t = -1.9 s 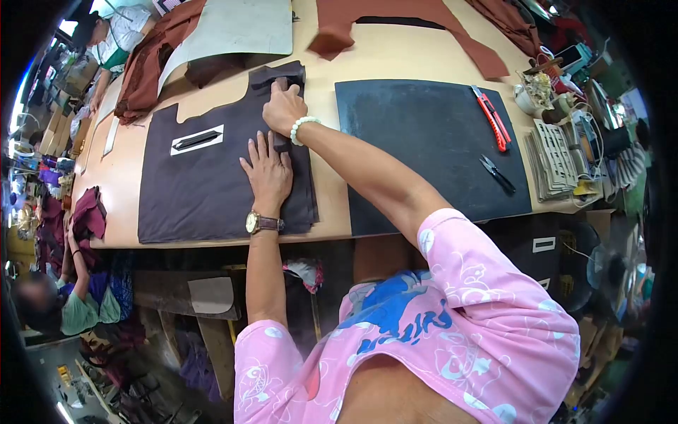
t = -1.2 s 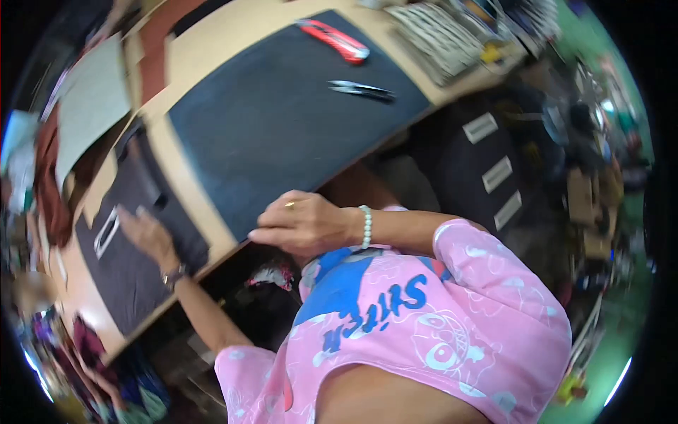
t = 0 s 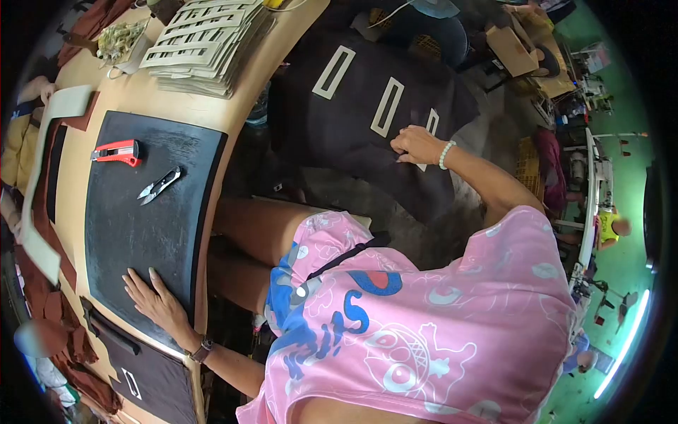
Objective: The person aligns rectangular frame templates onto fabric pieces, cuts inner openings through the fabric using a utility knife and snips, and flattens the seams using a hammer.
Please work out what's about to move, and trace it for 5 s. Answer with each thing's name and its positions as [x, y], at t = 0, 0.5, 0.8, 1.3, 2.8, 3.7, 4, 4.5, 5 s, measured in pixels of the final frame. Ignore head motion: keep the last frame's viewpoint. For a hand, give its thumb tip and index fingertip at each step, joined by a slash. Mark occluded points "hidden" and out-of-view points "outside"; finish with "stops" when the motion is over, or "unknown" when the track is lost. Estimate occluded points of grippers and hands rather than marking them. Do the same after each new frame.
dark fabric piece with white rectangular frame: [426, 154] [182, 253] [129, 307] [137, 321] [150, 285] [155, 274] [156, 274] [150, 273] [150, 273]
red utility knife: [117, 153] [117, 153] [117, 153] [117, 153] [117, 153] [117, 153] [117, 153] [114, 156] [116, 246]
black thread snips: [161, 185] [161, 185] [161, 185] [161, 185] [177, 139] [215, 116] [167, 157] [164, 186] [164, 186]
left hand: [150, 274]/[129, 269] [216, 246]/[205, 223] [110, 314]/[110, 309] [65, 304]/[50, 298] [235, 212]/[184, 198] [238, 193]/[186, 174] [239, 198]/[186, 180] [141, 285]/[116, 299] [147, 279]/[110, 299]
right hand: [400, 161]/[403, 150] [184, 227]/[160, 218] [186, 305]/[168, 282] [128, 286]/[129, 264] [179, 143]/[177, 128] [221, 115]/[211, 103] [173, 152]/[154, 142] [112, 159]/[112, 140] [121, 256]/[109, 246]

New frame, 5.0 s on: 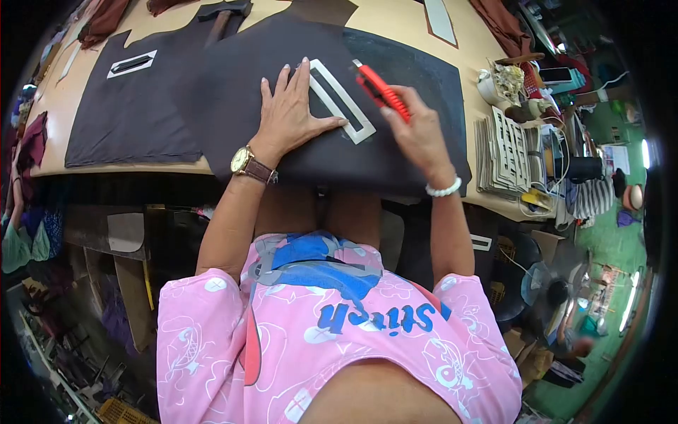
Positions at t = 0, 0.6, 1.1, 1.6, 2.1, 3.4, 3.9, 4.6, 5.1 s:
dark fabric piece with white rectangular frame: [323, 111] [323, 111] [323, 111] [323, 111] [323, 111] [325, 111] [320, 109] [317, 111] [319, 131]
red utility knife: [383, 92] [345, 96] [340, 84] [345, 76] [364, 102] [452, 96] stops
black thread snips: [438, 156] [438, 156] [438, 156] [438, 156] [438, 156] [438, 156] [375, 106] [330, 93] [361, 43]
left hand: [342, 123]/[304, 60] [342, 126]/[299, 59] [342, 125]/[300, 59] [343, 125]/[301, 61] [343, 125]/[302, 61] [225, 31]/[229, 36] [252, 52]/[261, 58] [301, 74]/[299, 68] [306, 103]/[302, 98]
right hand: [389, 106]/[394, 89] [354, 113]/[348, 84] [352, 101]/[342, 80] [351, 85]/[338, 69] [374, 117]/[361, 99] [464, 124]/[472, 122] [373, 105]/[372, 101] [332, 85]/[316, 101] [365, 25]/[345, 34]

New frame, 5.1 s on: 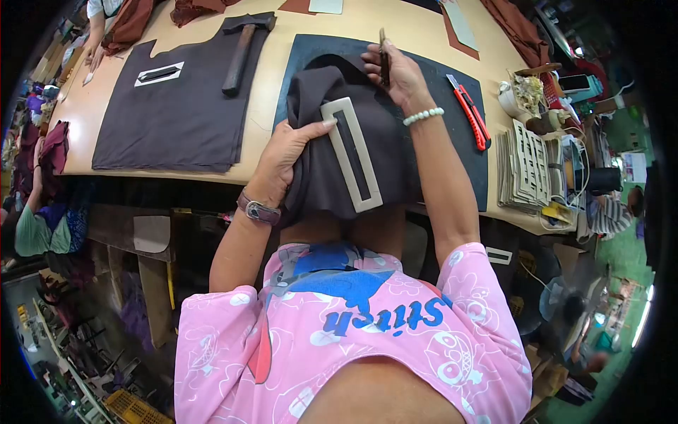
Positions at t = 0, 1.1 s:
black thread snips: [383, 59] [367, 143]
right hand: [386, 41]/[367, 50] [373, 131]/[372, 137]

